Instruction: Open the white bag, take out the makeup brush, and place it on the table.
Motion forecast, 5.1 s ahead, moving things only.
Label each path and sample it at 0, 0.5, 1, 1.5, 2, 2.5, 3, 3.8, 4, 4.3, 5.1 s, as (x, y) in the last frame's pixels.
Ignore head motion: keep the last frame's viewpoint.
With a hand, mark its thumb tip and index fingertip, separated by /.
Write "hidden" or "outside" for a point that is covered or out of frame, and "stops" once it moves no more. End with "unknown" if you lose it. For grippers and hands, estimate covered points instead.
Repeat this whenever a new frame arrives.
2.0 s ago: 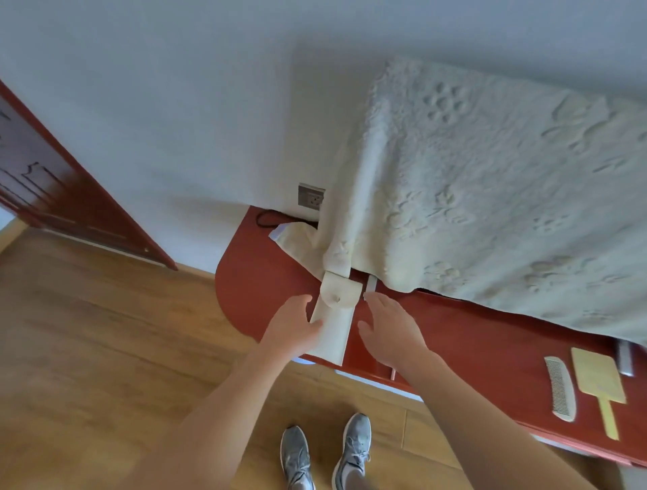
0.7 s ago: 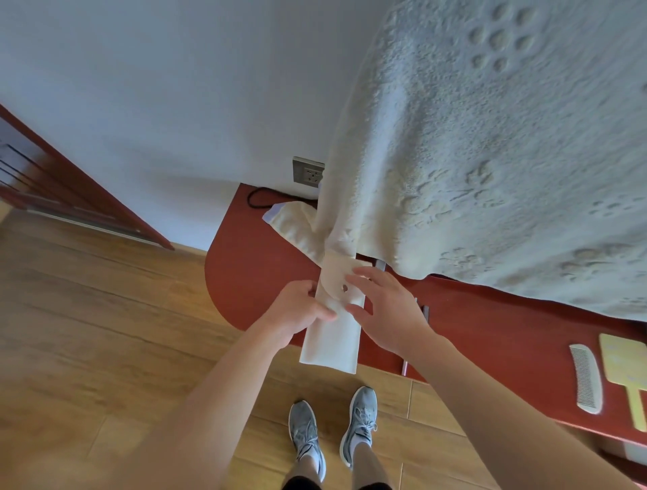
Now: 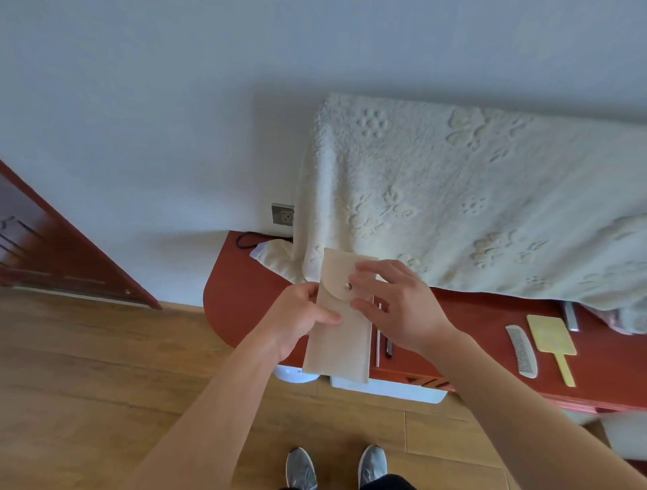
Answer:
white snap pouch: (342, 315) (383, 308) (399, 313) (401, 314) (401, 300) (397, 301) (397, 297) (393, 304) (393, 309) (396, 314) (388, 322)
left hand: (340, 323)/(343, 299) (382, 312)/(384, 286) (394, 314)/(395, 288) (392, 326)/(392, 294) (387, 324)/(390, 288) (385, 324)/(388, 286) (388, 320)/(390, 283) (386, 323)/(390, 288) (387, 328)/(389, 292) (388, 334)/(391, 299) (378, 344)/(386, 310)
right hand: (356, 300)/(352, 282) (404, 279)/(395, 265) (406, 275)/(400, 272) (418, 243)/(417, 247) (431, 211)/(434, 204) (421, 213)/(438, 174) (413, 231)/(419, 200) (408, 253)/(407, 253) (409, 252)/(409, 253) (424, 236)/(421, 238) (443, 215)/(439, 216)

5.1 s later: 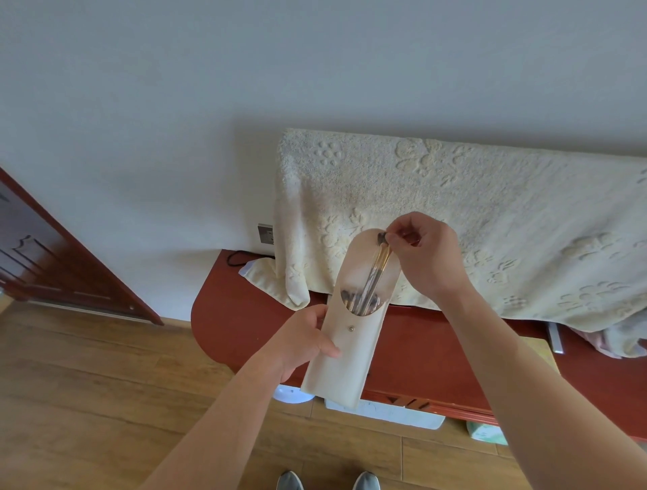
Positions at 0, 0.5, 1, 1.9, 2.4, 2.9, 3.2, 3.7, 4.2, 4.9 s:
white snap pouch: (348, 336) (332, 339) (332, 322) (324, 311) (332, 309) (336, 323) (325, 332) (313, 335) (310, 328) (308, 330)
makeup brushes in clear sleeve: (373, 278) (372, 275) (365, 312) (365, 323) (381, 334) (394, 350) (392, 359) (386, 362) (386, 365) (391, 368)
left hand: (335, 357)/(347, 325) (322, 359)/(334, 328) (326, 338)/(332, 308) (333, 282)/(336, 281) (338, 288)/(338, 282) (340, 308)/(336, 302) (327, 319)/(325, 318) (314, 322)/(310, 321) (311, 317)/(306, 323) (308, 319)/(294, 316)
right hand: (393, 235)/(387, 236) (410, 226)/(400, 222) (381, 253)/(375, 252) (384, 265)/(378, 265) (399, 281)/(393, 282) (407, 301)/(403, 303) (404, 309)/(399, 312) (397, 317)/(391, 320) (393, 321)/(386, 321) (391, 321)/(386, 321)

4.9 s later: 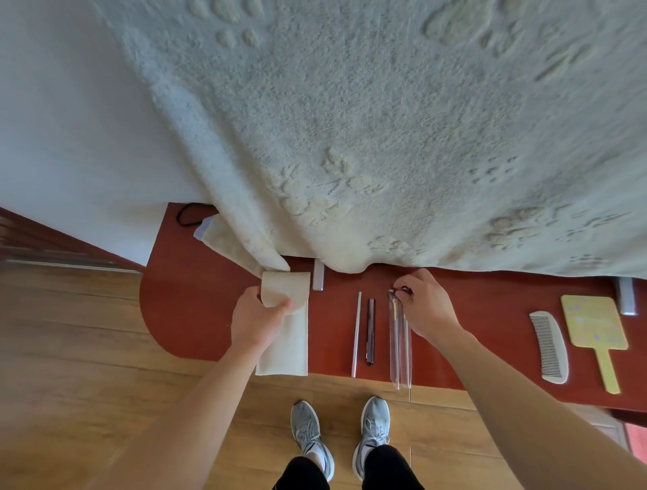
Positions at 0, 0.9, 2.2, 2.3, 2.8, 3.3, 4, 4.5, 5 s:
thin pink liner brush: (357, 334) (357, 334) (320, 371) (315, 378) (307, 413) (275, 392) (261, 374) (258, 365) (259, 361)
small clear cap: hidden hidden (330, 322) (323, 328) (331, 315) (325, 327) (315, 354) (316, 349) (318, 346)
left hand: (289, 298)/(271, 293) (357, 322)/(355, 326) (317, 364)/(328, 363) (310, 372)/(322, 372) (303, 402)/(314, 404) (271, 379)/(283, 381) (257, 366)/(267, 362) (254, 356)/(261, 349) (256, 353)/(262, 346)
right hand: (401, 289)/(394, 287) (408, 301)/(404, 291) (333, 304)/(329, 310) (325, 308)/(323, 315) (333, 295)/(330, 308) (326, 310)/(325, 316) (315, 337)/(313, 345) (318, 336)/(318, 341) (317, 332)/(321, 331)

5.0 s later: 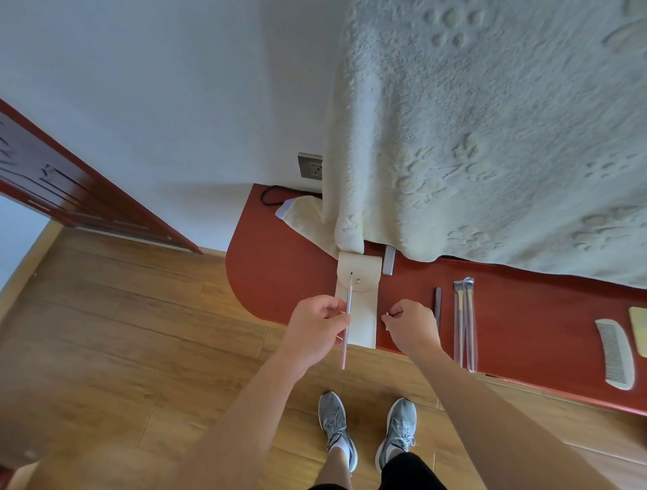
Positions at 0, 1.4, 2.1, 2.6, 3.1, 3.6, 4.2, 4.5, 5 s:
thin pink liner brush: (348, 322) (426, 314) (428, 308) stops
dark eyebrow pencil: (438, 307) (438, 307) (438, 307) (446, 305) (470, 316) (443, 331) (432, 338) (425, 336) (425, 345)
small dark cap: hidden hidden hidden hidden (476, 282) (446, 290) (432, 297) (429, 292) (455, 281)
left hand: (346, 315)/(351, 311) (418, 307)/(418, 305) (445, 305)/(440, 301) (440, 309)/(441, 301) (468, 308)/(469, 293) (439, 325)/(438, 312) (431, 337)/(430, 322) (422, 336)/(423, 321) (422, 340)/(427, 328)
right hand: (387, 311)/(389, 311) (493, 330)/(495, 327) (513, 327)/(515, 320) (531, 329)/(532, 321) (507, 289)/(508, 277) (443, 292)/(439, 278) (427, 296)/(427, 283) (426, 287)/(425, 279) (454, 274)/(455, 278)

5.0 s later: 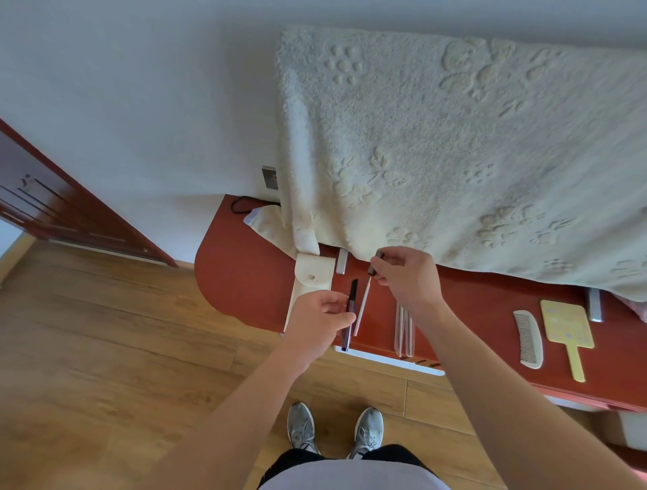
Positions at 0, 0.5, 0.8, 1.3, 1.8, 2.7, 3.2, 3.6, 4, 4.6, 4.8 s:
dark eyebrow pencil: (350, 315) (368, 307) (380, 306) (389, 302) (389, 304) (387, 317) stops
small dark cap: (375, 264) (399, 272) (421, 281) (434, 292) (436, 295) (393, 286) (352, 284) (341, 284) (339, 289) stops
left hand: (351, 315)/(356, 305) (373, 306)/(372, 296) (385, 303)/(376, 290) (391, 304)/(387, 301) (393, 308)/(384, 298) (359, 296)/(352, 283) (323, 307)/(316, 291) (304, 308)/(299, 292) (300, 293)/(297, 278) (310, 267)/(306, 245) (308, 263)/(306, 243)
right hand: (376, 259)/(373, 260) (398, 268)/(398, 262) (420, 276)/(420, 270) (434, 286)/(434, 279) (437, 290)/(436, 281) (393, 281)/(391, 273) (351, 279)/(351, 272) (343, 288)/(341, 291) (343, 276)/(344, 279) (349, 267)/(362, 252) (351, 269)/(363, 256)

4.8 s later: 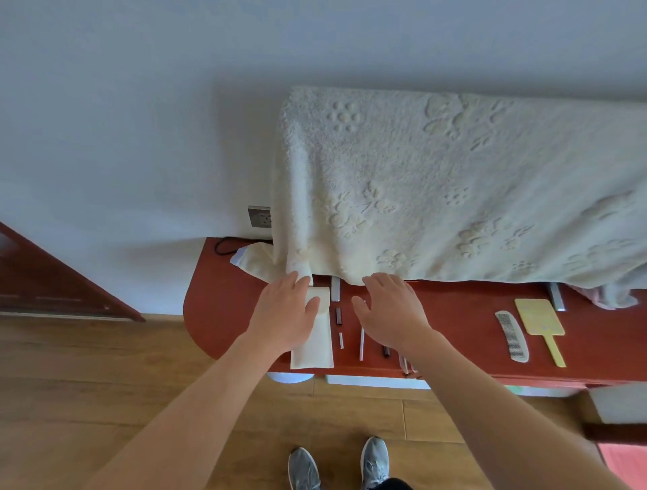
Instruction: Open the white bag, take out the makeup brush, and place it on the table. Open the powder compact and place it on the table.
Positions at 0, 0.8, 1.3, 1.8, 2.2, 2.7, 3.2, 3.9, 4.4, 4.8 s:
left hand: (316, 294)/(308, 275) (328, 300)/(319, 282) (417, 319)/(404, 302) (533, 360)/(516, 328) (595, 351)/(582, 324) outside outside outside outside outside
right hand: (357, 294)/(364, 280) (397, 305)/(400, 301) (528, 343)/(524, 338) outside outside outside outside outside outside outside

